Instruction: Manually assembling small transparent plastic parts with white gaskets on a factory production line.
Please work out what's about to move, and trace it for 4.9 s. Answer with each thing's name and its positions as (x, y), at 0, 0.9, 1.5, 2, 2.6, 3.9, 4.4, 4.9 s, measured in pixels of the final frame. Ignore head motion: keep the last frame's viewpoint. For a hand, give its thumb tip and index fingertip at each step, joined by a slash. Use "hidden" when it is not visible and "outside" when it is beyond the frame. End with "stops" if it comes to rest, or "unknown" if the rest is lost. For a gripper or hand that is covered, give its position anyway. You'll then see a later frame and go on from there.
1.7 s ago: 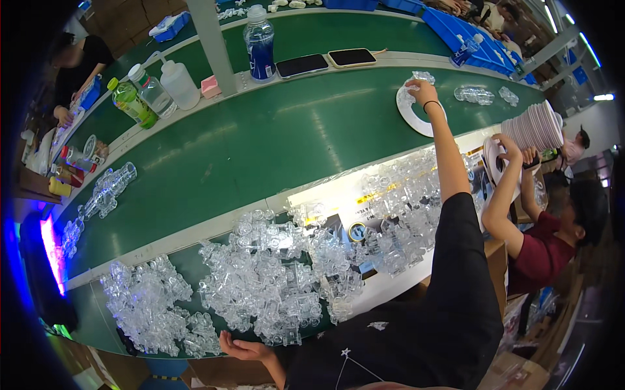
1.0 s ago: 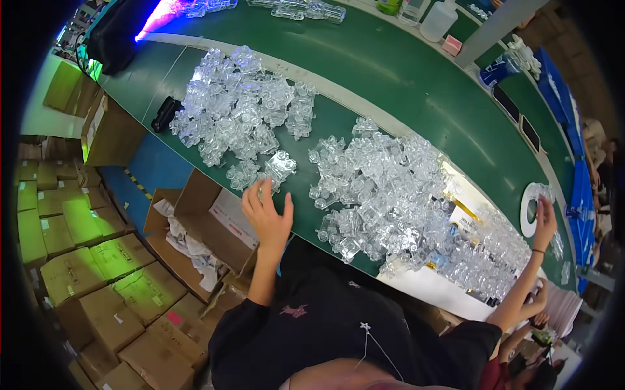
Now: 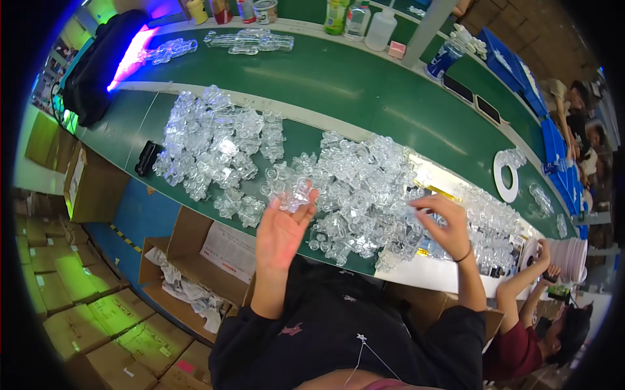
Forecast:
white ring gasket: (506, 175) (506, 175) (506, 175) (506, 175) (506, 175) (506, 175) (506, 175) (493, 168)
small clear plastic part: (505, 159) (505, 159) (505, 159) (505, 159) (505, 159) (505, 159) (505, 159) (492, 151)
small clear plastic part: (292, 188) (347, 226) (487, 175) (502, 176) (498, 175) (498, 173) (498, 173) (491, 174)
clear plastic part: (516, 158) (516, 158) (516, 158) (516, 158) (516, 158) (516, 158) (516, 158) (505, 150)
left hand: (275, 201)/(292, 182) (331, 233)/(346, 225) (276, 223)/(279, 215) (261, 223)/(264, 213) unknown
right hand: (418, 215)/(415, 204) (372, 240)/(364, 226) (488, 191)/(497, 181) (500, 180)/(507, 179) (494, 176)/(500, 176) (517, 195)/(521, 190) (511, 189)/(515, 185) (484, 190)/(500, 160)

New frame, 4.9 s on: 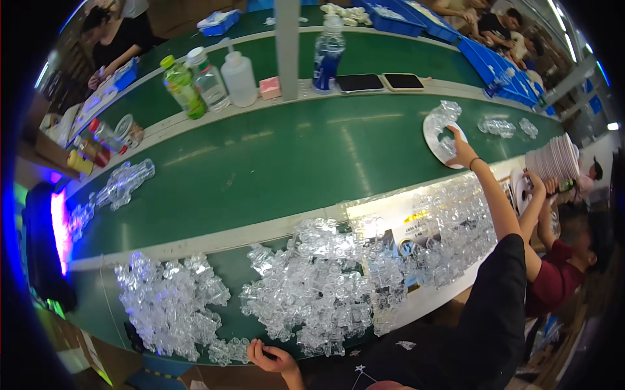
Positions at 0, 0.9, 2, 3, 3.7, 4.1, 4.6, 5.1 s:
white ring gasket: (444, 138) (424, 133) (233, 160) (201, 165) stops
white ring gasket: hidden hidden (457, 149) (457, 131) (440, 130) (327, 135) (294, 136) (294, 136)
small clear plastic part: (436, 122) (416, 114) (200, 150) (171, 159) stops
small clear plastic part: (446, 146) (420, 135) (209, 180) (177, 184) stops
clear plastic part: (448, 111) (434, 106) (222, 127) (191, 133) stops
left hand: (262, 349)/(257, 343) (263, 345)/(259, 338) (271, 341)/(266, 336) (261, 340)/(259, 334) (257, 344)/(252, 337) (260, 343)/(257, 337) (263, 342)/(259, 336) (264, 341)/(261, 334)
right hand: (447, 165)/(448, 125) (417, 154)/(430, 120) (220, 203)/(210, 167) (439, 141)/(451, 112) (431, 147)/(435, 116) (325, 171)/(310, 131) (321, 195)/(305, 163) (391, 213)/(385, 192)

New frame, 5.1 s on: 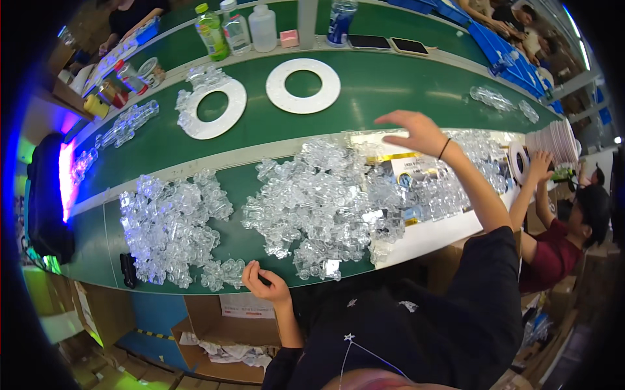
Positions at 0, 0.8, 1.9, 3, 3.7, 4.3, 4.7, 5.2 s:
clear plastic part: hidden (435, 154) (118, 314) (266, 52) (262, 56) (205, 80) stops
small clear plastic part: hidden hidden (270, 171) (270, 171) (270, 171) (262, 171) (246, 103) (253, 77)
left hand: (258, 271)/(255, 263) (257, 270)/(255, 262) (328, 243)/(285, 232) (265, 269)/(262, 261) stops
right hand: (386, 141)/(381, 123) (436, 162)/(429, 142) (320, 258)/(292, 202) (270, 61)/(297, 42) (269, 67)/(288, 45) (265, 187)/(276, 159) (259, 110)/(250, 88) (256, 85)/(257, 65)

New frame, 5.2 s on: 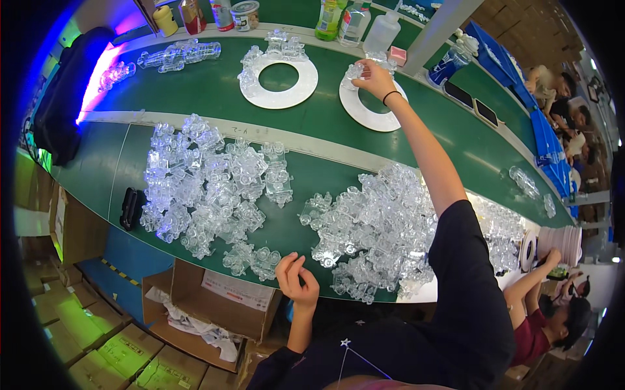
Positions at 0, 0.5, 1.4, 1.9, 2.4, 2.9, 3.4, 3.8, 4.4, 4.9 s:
small clear plastic part: (355, 74) (352, 75) (333, 70) stops
small clear plastic part: (274, 153) (274, 153) (275, 155) (296, 129) (326, 232) (307, 219) (332, 145) (349, 91) (340, 92) (338, 90)
left hand: (296, 267)/(300, 258) (297, 269)/(300, 258) (296, 264)/(302, 256) (297, 263)/(301, 254) (328, 248)/(305, 212) (327, 226)/(290, 224) (321, 235)/(294, 224) (303, 271)/(303, 263) (305, 275)/(305, 267) (306, 276)/(307, 267)
right hand: (351, 83)/(357, 63) (349, 84)/(353, 65) (282, 165)/(278, 140) (300, 137)/(302, 117) (335, 250)/(320, 227) (328, 215)/(318, 195) (342, 157)/(347, 121) (344, 101)/(350, 82) (338, 102)/(341, 84) (335, 100)/(340, 82)

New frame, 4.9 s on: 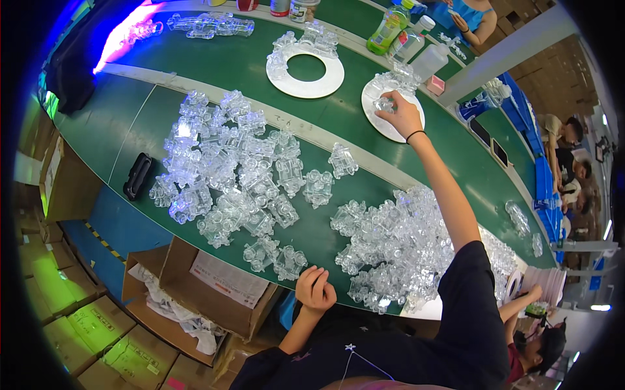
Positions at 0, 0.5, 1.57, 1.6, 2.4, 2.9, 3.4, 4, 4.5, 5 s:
left hand: (321, 280)/(325, 272) (326, 279)/(330, 270) (316, 273)/(321, 266) (316, 269)/(322, 262) (285, 258)/(290, 248) (288, 258)/(289, 249) (294, 261)/(292, 252) (282, 262)/(287, 254) (286, 265)/(292, 256) (289, 266)/(296, 258)
right hand: (377, 114)/(384, 98) (380, 110)/(398, 91) (411, 352)/(421, 374) (426, 371)/(441, 389) (426, 319)/(435, 311) (422, 333)/(427, 326) (427, 328)/(432, 321) stops

